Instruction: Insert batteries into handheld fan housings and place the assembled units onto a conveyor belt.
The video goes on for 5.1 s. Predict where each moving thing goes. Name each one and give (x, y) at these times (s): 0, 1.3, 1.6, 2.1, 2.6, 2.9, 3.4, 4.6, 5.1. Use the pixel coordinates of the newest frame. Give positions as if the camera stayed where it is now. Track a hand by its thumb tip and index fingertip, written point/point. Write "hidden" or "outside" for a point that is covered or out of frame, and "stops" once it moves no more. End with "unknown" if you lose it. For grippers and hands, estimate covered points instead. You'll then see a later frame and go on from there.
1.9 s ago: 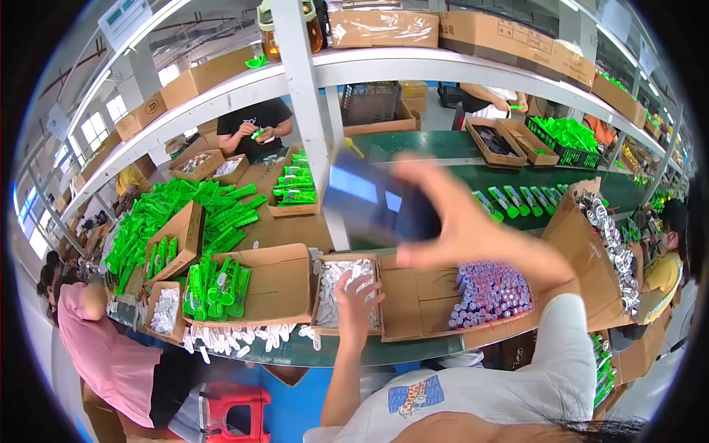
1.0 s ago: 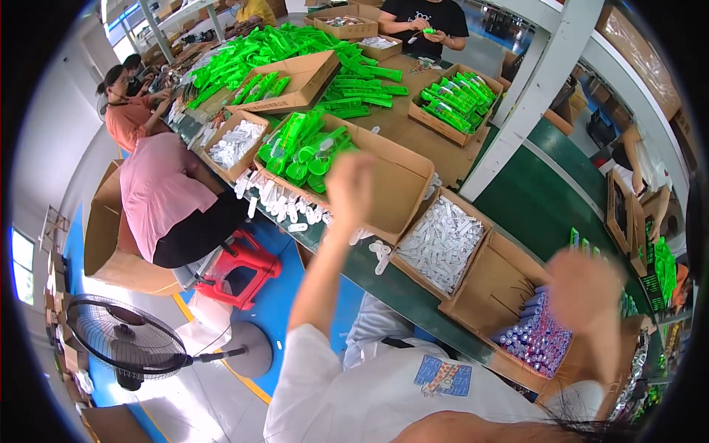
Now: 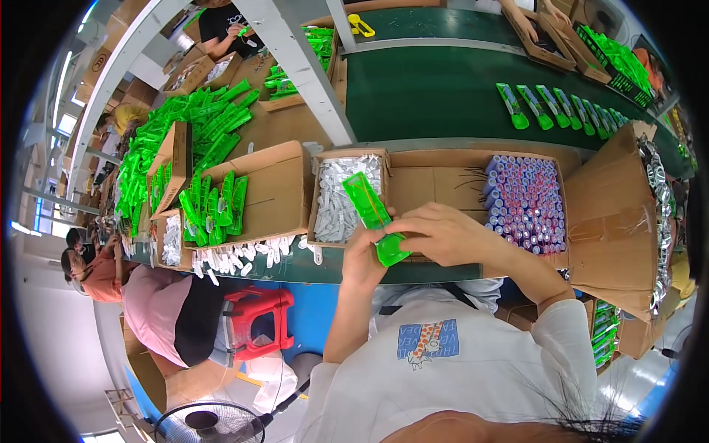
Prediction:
green plastic fan housing: (374, 218) (421, 237) (406, 234) (347, 257) (380, 246) (378, 245) (380, 249) (486, 99) (486, 99)
green plastic fan housing: hidden hidden hidden hidden hidden hidden hidden (202, 202) (357, 209)
purple battery with wires: hidden (421, 205) (399, 216) (338, 247) (376, 234) (373, 230) (376, 235) (485, 93) (485, 93)
left hand: (378, 231)/(383, 203) (424, 246)/(422, 225) (404, 247)/(395, 216) (350, 265)/(341, 245) (373, 255)/(369, 235) (374, 250)/(372, 235) (379, 250)/(377, 237) (207, 221)/(185, 213) (358, 214)/(362, 202)
right hand: (420, 241)/(404, 244) (451, 230)/(438, 219) (418, 254)/(398, 237) (366, 201)/(360, 199) (352, 213)/(342, 211) (347, 213)/(343, 208) (361, 213)/(368, 207) (489, 73)/(484, 70) (397, 242)/(384, 243)

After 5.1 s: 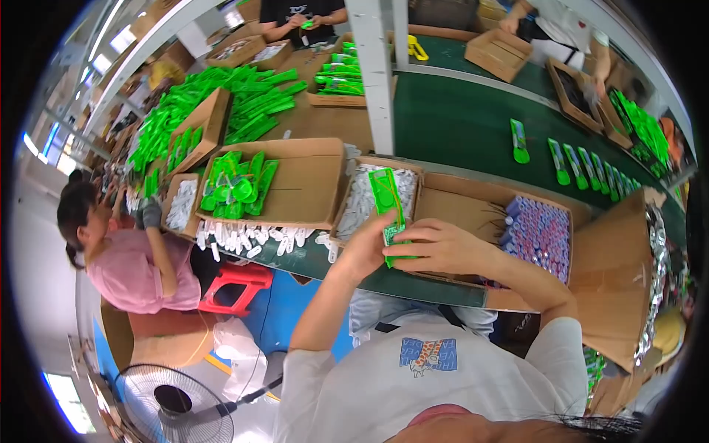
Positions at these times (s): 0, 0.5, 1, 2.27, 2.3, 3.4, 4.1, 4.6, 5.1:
green plastic fan housing: (389, 213) (411, 235) (425, 250) (364, 251) (365, 251) (379, 251) (505, 128) (501, 138) (501, 138)
green plastic fan housing: hidden hidden hidden hidden hidden hidden (223, 178) (368, 212) (374, 234)
purple battery with wires: hidden hidden (488, 208) (358, 237) (361, 236) (379, 238) (508, 118) (501, 132) (501, 132)
left hand: (390, 217)/(393, 208) (408, 246)/(403, 221) (429, 261)/(428, 239) (360, 252)/(369, 241) (363, 251)/(371, 240) (387, 250)/(384, 239) (237, 182)/(220, 179) (381, 229)/(373, 205) (390, 257)/(378, 222)
right hand: (419, 252)/(408, 250) (414, 249)/(422, 248) (487, 223)/(491, 209) (380, 210)/(373, 204) (380, 209)/(372, 202) (381, 221)/(401, 224) (509, 106)/(507, 103) (415, 213)/(407, 208) (390, 247)/(388, 242)

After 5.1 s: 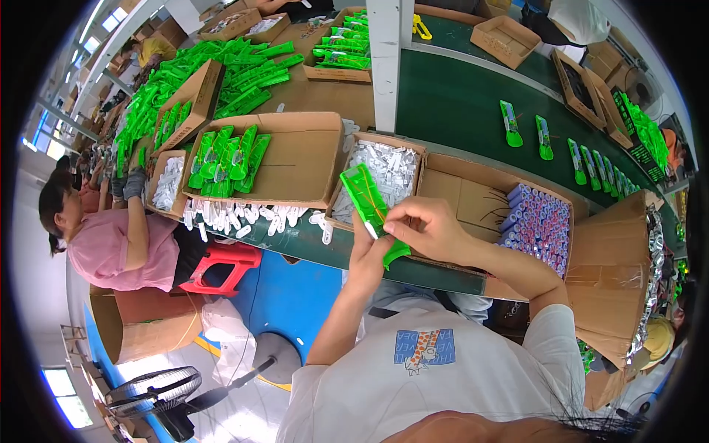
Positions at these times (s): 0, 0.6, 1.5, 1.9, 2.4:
green plastic fan housing: (373, 214) (374, 207) (369, 220) (396, 204) (398, 202)
left hand: (389, 239)/(378, 201) (395, 239)/(376, 200) (378, 232)/(370, 211) (406, 217)/(401, 200) (406, 201)/(410, 195)
right hand: (391, 229)/(388, 223) (386, 225)/(385, 217) (387, 243)/(393, 241) (459, 184)/(454, 168) unknown

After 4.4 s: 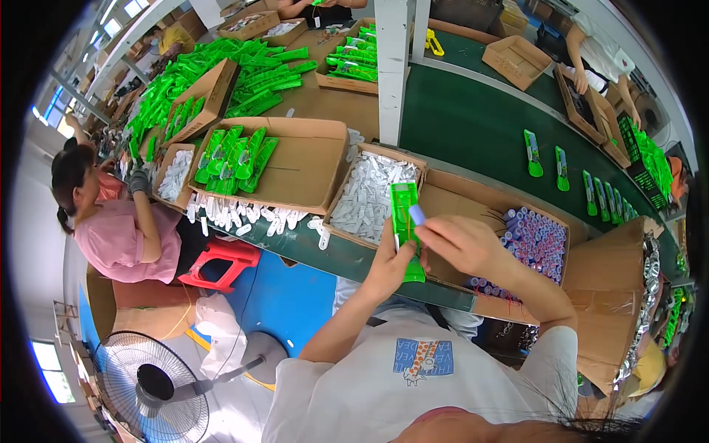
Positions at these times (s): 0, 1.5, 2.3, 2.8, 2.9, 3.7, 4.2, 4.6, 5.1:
green plastic fan housing: (407, 230) (400, 242) (356, 255) (361, 248) (366, 251) (406, 247) (535, 156) stops
green plastic fan housing: hidden hidden hidden hidden hidden hidden (252, 155) (364, 214) (381, 228)
purple battery with wires: (418, 216) (408, 232) (351, 232) (355, 235) (361, 237) (406, 235) (535, 150) stops
small white plastic piece: hidden hidden hidden hidden (364, 184) (390, 199) hidden hidden hidden
left hand: (413, 240)/(412, 219) (391, 246)/(388, 224) (347, 252)/(346, 230) (353, 251)/(350, 233) (354, 253)/(357, 238) (391, 249)/(397, 224) (251, 167)/(236, 154) (376, 224)/(364, 190) (398, 248)/(381, 215)
right hand: (438, 246)/(427, 229) (401, 215)/(384, 208) (360, 249)/(339, 228) (373, 187)/(371, 180) (369, 189)/(371, 182) (407, 191)/(400, 185) (524, 120)/(524, 116) (441, 206)/(434, 204) (409, 243)/(405, 238)

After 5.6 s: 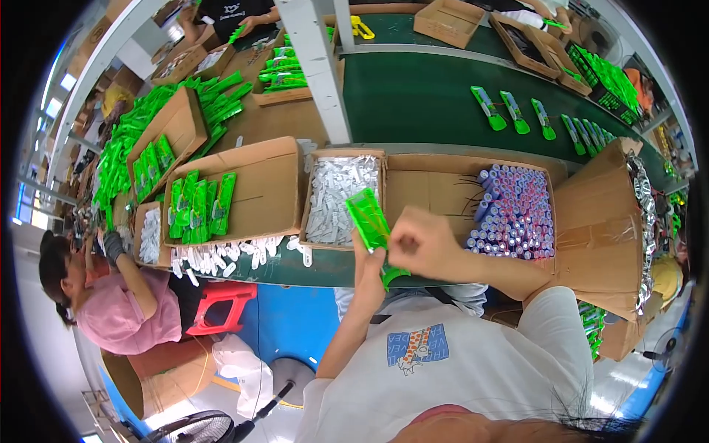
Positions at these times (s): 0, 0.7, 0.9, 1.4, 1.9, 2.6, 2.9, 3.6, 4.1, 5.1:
green plastic fan housing: (376, 235) (399, 244) (392, 246) (391, 243) (331, 260) (343, 261) (330, 259) (397, 242) (406, 245) (416, 243)
purple battery with wires: hidden (450, 205) (445, 209) (463, 179) stops
purple battery with wires: hidden hidden hidden (391, 224) (321, 248) (333, 249) (321, 246) (403, 222) (413, 229) (422, 230)
small white plastic piece: hidden hidden hidden hidden hidden hidden hidden (415, 199) (426, 202) (426, 254)
left hand: (380, 249)/(369, 222) (405, 257)/(405, 235) (399, 257)/(399, 236) (400, 247)/(396, 227) (338, 266)/(334, 245) (340, 261)/(344, 252) (333, 256)/(339, 247) (411, 231)/(402, 211) (423, 240)/(415, 225) (434, 250)/(426, 234)
right hand: (389, 246)/(396, 242) (461, 186)/(457, 181) (450, 199)/(444, 194) (412, 255)/(397, 243) (349, 211)/(332, 208) (358, 204)/(358, 201) (337, 203)/(339, 201) (417, 207)/(417, 199) (431, 207)/(433, 189) (436, 250)/(426, 246)

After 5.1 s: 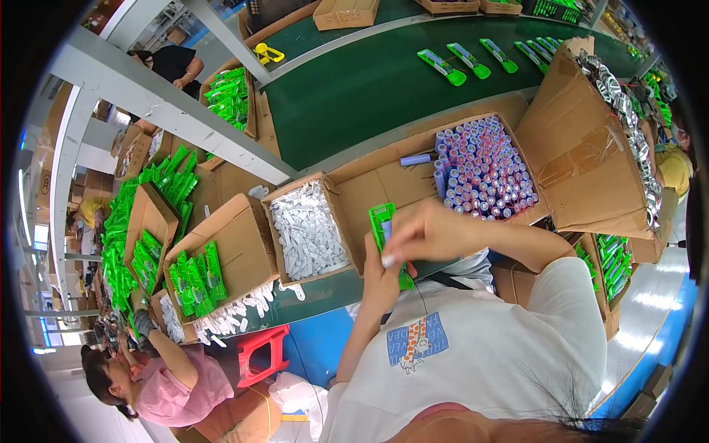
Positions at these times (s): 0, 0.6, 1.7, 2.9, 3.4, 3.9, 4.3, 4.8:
green plastic fan housing: (389, 244) (394, 250) (427, 81) (434, 73) stops
purple battery with wires: (388, 230) (392, 236) (423, 73) (431, 66) stops
small white plastic piece: (389, 260) (381, 213) hidden hidden hidden hidden hidden hidden
left hand: (404, 247)/(392, 233) (400, 244)/(397, 234) (371, 232)/(371, 224) (553, 305)/(571, 302) (356, 148)/(353, 141) (355, 149)/(358, 152) stops
right hand: (396, 253)/(387, 252) (391, 215)/(388, 200) (417, 54)/(414, 54) (409, 245)/(405, 235) (404, 255)/(403, 243) (398, 252)/(396, 238) stops

